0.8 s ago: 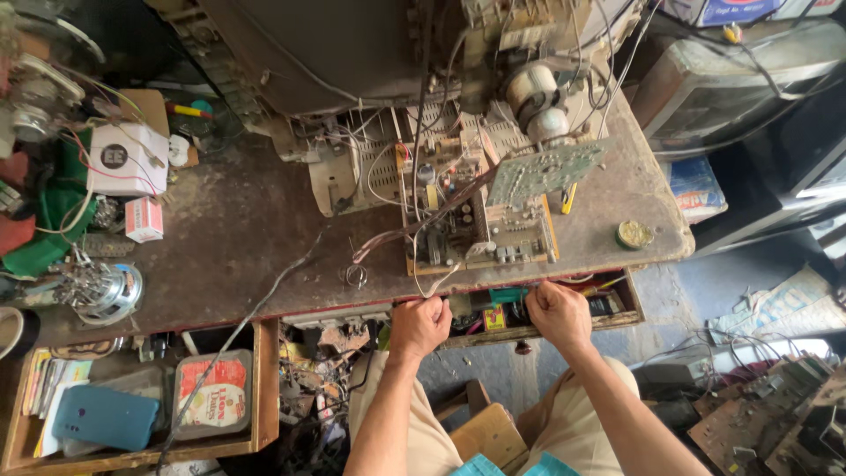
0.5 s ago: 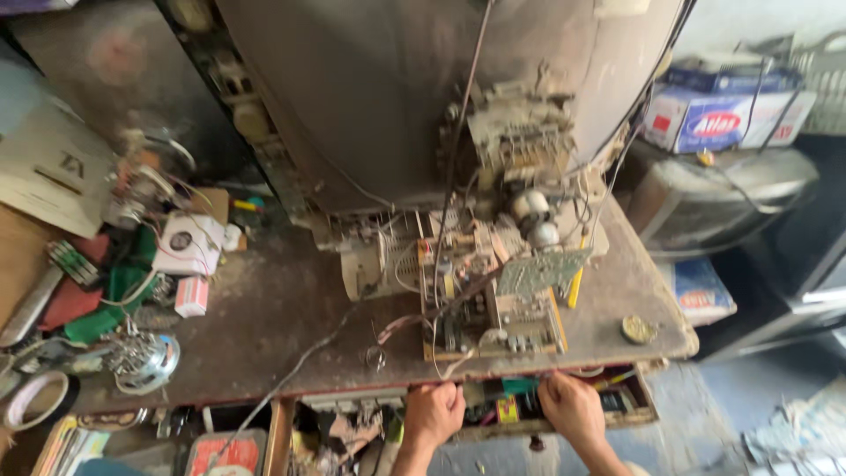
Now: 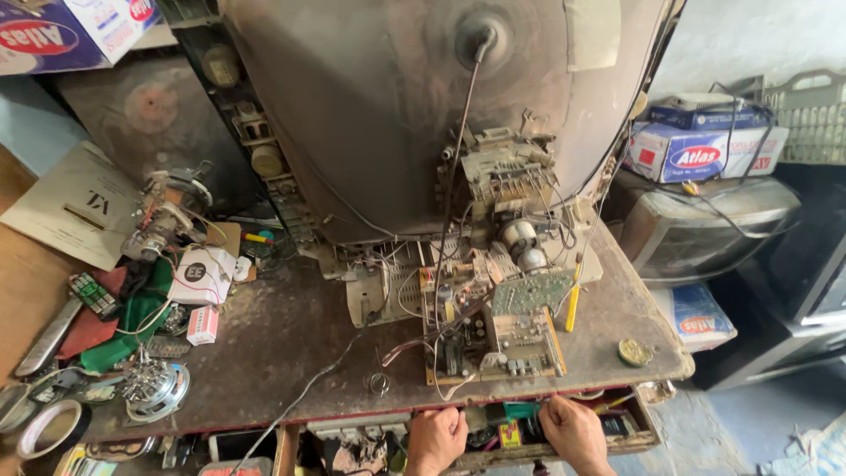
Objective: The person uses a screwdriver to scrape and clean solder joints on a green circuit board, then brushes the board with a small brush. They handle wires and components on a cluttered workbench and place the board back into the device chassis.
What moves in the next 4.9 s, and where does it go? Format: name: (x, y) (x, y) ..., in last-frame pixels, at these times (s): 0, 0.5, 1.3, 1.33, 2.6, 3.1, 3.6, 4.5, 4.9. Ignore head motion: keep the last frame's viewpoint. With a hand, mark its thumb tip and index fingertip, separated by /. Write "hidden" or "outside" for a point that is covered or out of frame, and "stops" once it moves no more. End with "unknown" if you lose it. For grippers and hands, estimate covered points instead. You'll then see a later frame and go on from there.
right hand: (536, 399)/(555, 412) (564, 371)/(567, 375) (562, 349)/(554, 361) (562, 348)/(556, 362) (566, 348)/(568, 362) (531, 319)/(527, 308) (522, 308)/(520, 284) (518, 310)/(521, 283) (514, 313)/(517, 282)

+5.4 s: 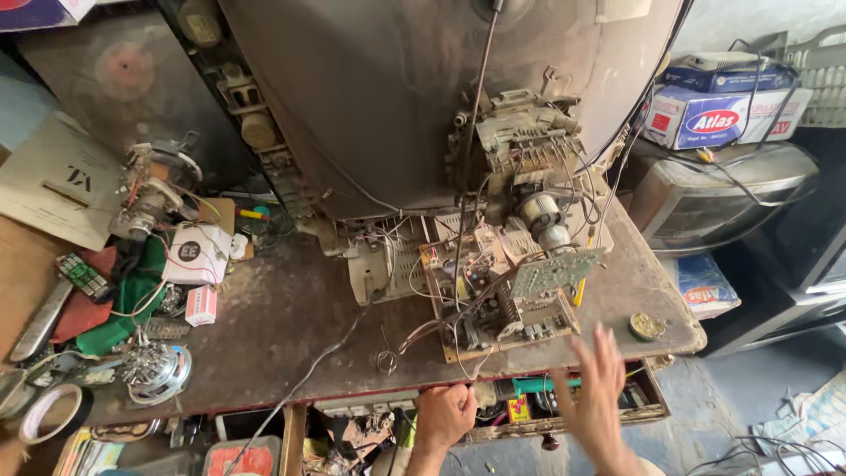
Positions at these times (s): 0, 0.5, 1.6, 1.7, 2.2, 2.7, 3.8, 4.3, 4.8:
left hand: (477, 386)/(463, 404) (477, 386)/(463, 407) (332, 411)/(312, 414) (326, 402)/(320, 413) (330, 396)/(339, 412) outside (483, 391)/(462, 416) stops
right hand: (546, 362)/(571, 325) (520, 456)/(535, 388) stops

